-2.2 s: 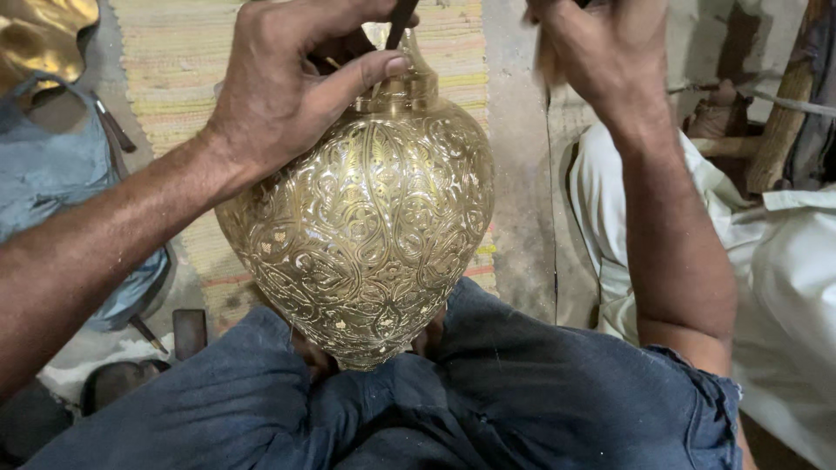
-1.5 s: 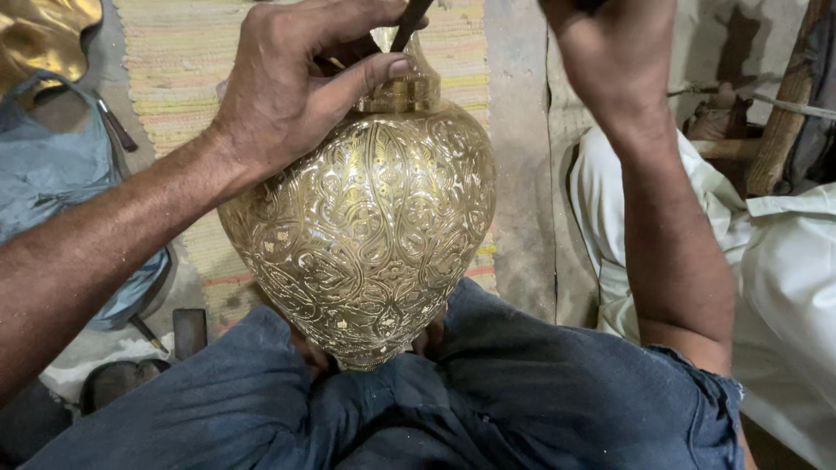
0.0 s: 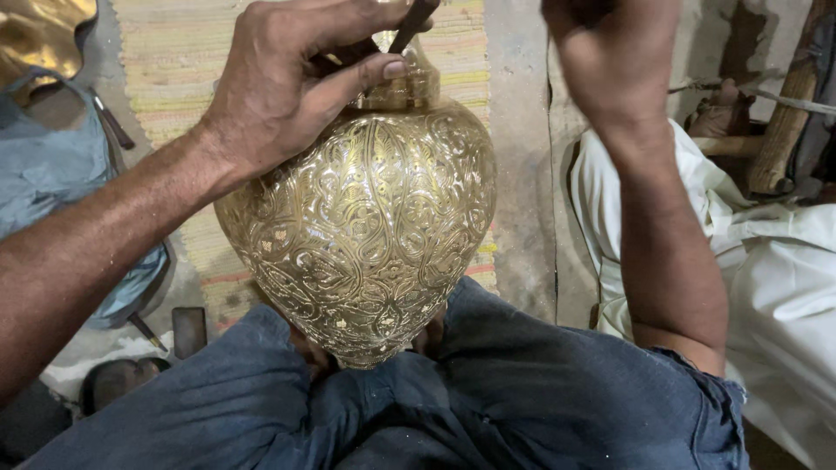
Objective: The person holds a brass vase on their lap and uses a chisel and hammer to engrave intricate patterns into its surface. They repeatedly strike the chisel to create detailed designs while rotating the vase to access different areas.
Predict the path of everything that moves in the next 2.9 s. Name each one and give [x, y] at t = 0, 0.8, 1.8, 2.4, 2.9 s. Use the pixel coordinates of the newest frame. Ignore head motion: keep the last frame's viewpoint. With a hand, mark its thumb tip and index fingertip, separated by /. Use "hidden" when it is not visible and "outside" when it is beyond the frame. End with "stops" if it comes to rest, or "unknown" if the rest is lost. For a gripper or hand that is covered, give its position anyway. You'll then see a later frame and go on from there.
engraved brass vase: [358, 209] [358, 209] [358, 209] [358, 209] [337, 185]
dark metal chisel: [411, 25] [409, 28] [398, 47] [151, 92] [195, 114]
wooden block mallet: hidden [538, 32] [504, 24] [517, 149] [523, 209]
left hand: [390, 69]/[398, 21] [384, 72]/[397, 25] [382, 87]/[392, 36] [165, 76]/[175, 74] [205, 108]/[237, 112]
right hand: [558, 12]/[559, 15] [566, 17]/[569, 16] [554, 33]/outside [463, 149]/[488, 113] [453, 144]/[466, 132]

